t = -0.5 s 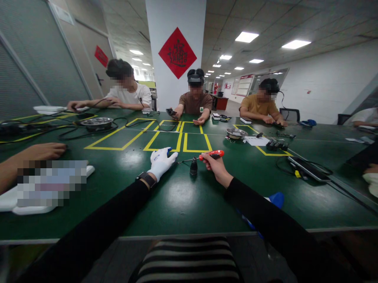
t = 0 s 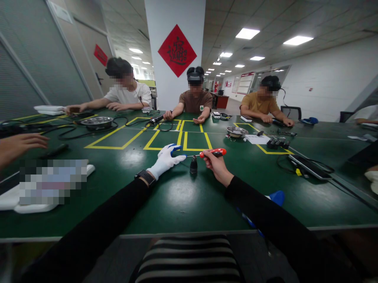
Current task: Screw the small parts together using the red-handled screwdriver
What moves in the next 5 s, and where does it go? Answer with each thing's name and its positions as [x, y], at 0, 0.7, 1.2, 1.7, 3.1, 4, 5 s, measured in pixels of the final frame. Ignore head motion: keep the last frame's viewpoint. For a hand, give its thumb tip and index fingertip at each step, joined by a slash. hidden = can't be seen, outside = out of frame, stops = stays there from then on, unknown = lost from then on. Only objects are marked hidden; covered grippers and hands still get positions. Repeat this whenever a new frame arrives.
red and black screwdriver: [210, 154] [209, 153] [212, 152] [224, 149] [226, 152] [225, 152] [219, 144]
left hand: [184, 156]/[180, 148] [182, 159]/[180, 160] [184, 157]/[181, 155] [179, 149]/[180, 153] [196, 173]/[198, 161] [197, 169]/[197, 164] [198, 172]/[198, 159]
right hand: [204, 151]/[204, 153] [206, 150]/[206, 152] [209, 148]/[210, 151] [224, 141]/[224, 150] [221, 147]/[224, 153] [220, 147]/[224, 154] [223, 139]/[216, 140]

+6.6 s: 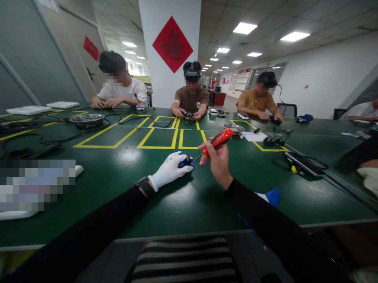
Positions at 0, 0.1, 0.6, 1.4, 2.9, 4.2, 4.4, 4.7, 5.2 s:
right hand: [209, 143]/[212, 140] [210, 143]/[211, 138] [210, 145]/[209, 139] [209, 145]/[209, 140] [205, 144]/[208, 138] [202, 149]/[200, 142] [204, 146]/[208, 140] [208, 146]/[209, 137] [204, 145]/[210, 142]

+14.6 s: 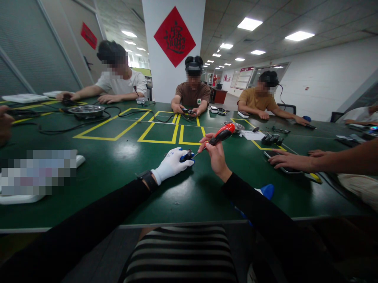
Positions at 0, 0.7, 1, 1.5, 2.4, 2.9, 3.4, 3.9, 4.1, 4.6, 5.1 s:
right hand: [207, 144]/[207, 137] [207, 144]/[207, 137] [207, 143]/[207, 136] [203, 142]/[203, 134] [204, 143]/[204, 139] [204, 142]/[206, 139] [202, 142]/[205, 140] [203, 143]/[203, 137] [200, 144]/[204, 143] [203, 142]/[206, 135] [199, 145]/[203, 138]

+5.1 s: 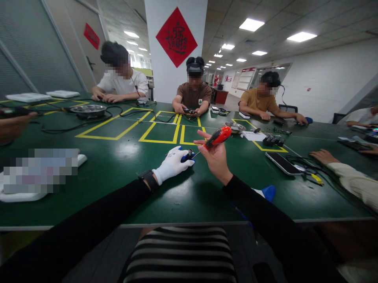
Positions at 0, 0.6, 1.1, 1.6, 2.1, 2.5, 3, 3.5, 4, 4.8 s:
red and black screwdriver: [211, 142] [209, 143] [211, 143] [211, 143] [207, 137] [208, 138] [208, 137] [224, 136] [231, 137] [213, 144]
left hand: [194, 161]/[191, 160] [195, 163]/[192, 160] [195, 164]/[191, 160] [195, 162]/[192, 160] [194, 160]/[192, 160] [194, 161]/[191, 161] [194, 161]/[191, 161] [194, 162]/[192, 158] [192, 165]/[191, 144] [172, 139]/[174, 131]
right hand: [200, 145]/[204, 138] [200, 147]/[199, 144] [203, 145]/[201, 145] [202, 145]/[201, 145] [202, 143]/[201, 137] [202, 143]/[202, 136] [205, 142]/[204, 134] [221, 136]/[219, 135] [228, 135]/[227, 136] [208, 141]/[209, 140]

